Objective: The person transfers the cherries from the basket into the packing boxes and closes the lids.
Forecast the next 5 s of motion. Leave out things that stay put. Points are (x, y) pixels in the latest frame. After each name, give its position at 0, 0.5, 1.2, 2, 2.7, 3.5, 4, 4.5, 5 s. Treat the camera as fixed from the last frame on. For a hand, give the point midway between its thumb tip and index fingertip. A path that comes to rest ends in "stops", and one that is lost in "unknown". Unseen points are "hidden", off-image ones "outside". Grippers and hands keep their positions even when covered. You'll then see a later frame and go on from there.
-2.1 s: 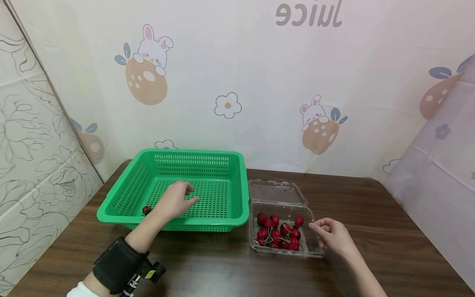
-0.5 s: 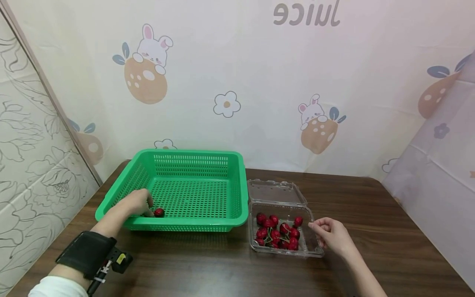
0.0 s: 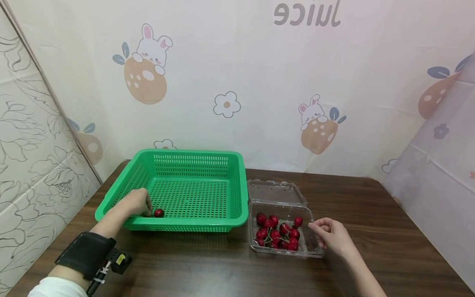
pair of red cherries: hidden (162, 213) (175, 205) (195, 199) (217, 201) (250, 209) (270, 216) (286, 226) (296, 233)
left hand: (156, 215) (159, 212) (172, 200) (190, 196) (212, 201) (245, 207) (269, 216) (286, 225) (297, 230)

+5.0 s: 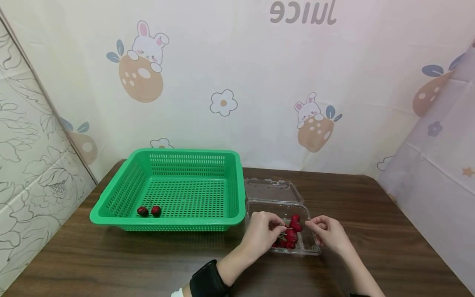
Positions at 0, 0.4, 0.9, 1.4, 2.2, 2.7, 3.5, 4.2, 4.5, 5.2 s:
pair of red cherries: (294, 231) (295, 235) (297, 238) stops
left hand: (295, 229) (296, 232) (297, 237) (301, 238) (304, 236) (295, 229) (258, 211) (224, 201) (211, 199) (187, 199)

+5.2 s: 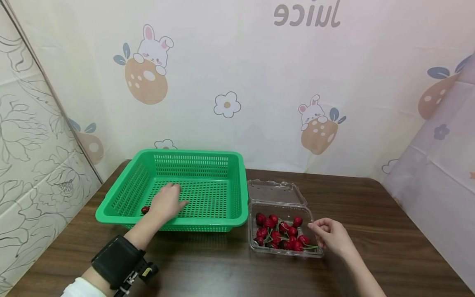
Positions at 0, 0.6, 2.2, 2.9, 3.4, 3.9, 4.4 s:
pair of red cherries: (148, 210) hidden hidden hidden hidden (172, 197) (176, 189)
left hand: (190, 199) (175, 206) unknown

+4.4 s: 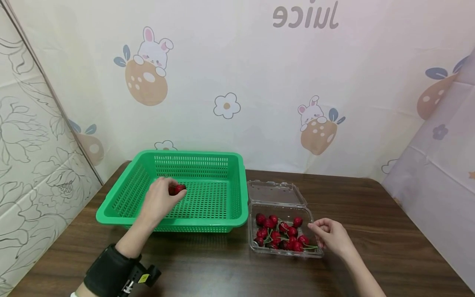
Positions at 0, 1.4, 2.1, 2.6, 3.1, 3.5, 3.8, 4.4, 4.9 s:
pair of red cherries: (177, 190) (220, 197) (246, 208) (264, 220) (277, 229) (278, 227) (279, 227) (282, 228) (283, 230)
left hand: (189, 192) (234, 200) (263, 212) (281, 225) (293, 233) (291, 232) (291, 233) stops

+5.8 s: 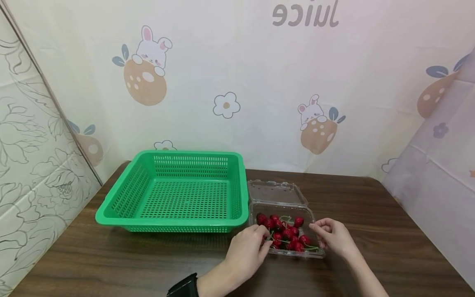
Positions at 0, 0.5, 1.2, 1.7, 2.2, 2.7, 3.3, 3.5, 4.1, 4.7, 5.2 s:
clear plastic clamshell box: (284, 224) (286, 226) (288, 233) (289, 235) (288, 234) (288, 235) (288, 235) (288, 235) (289, 233) stops
left hand: (278, 243) (267, 246) (267, 252) stops
right hand: (320, 228) (322, 231) (327, 240) (329, 242) (331, 219) (323, 208) (314, 206) (314, 205) (318, 201) (324, 199) (328, 202)

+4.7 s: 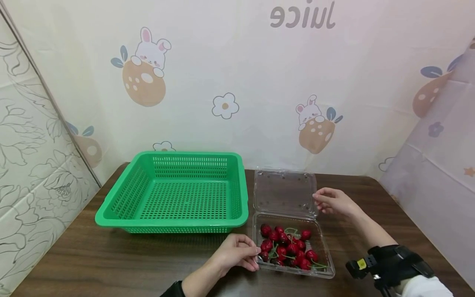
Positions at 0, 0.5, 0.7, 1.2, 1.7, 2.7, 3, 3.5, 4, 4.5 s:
clear plastic clamshell box: (289, 231) (290, 230) (291, 231) (291, 234) (293, 238) (292, 241) (292, 241) (292, 242) stops
left hand: (267, 253) (267, 253) (267, 253) (267, 254) (267, 254) (277, 217) (276, 222) (274, 241) (274, 256) (271, 267)
right hand: (323, 198) (326, 201) (329, 205) (333, 214) (335, 221) (336, 222) (338, 221) (335, 215) (319, 236) (314, 251)

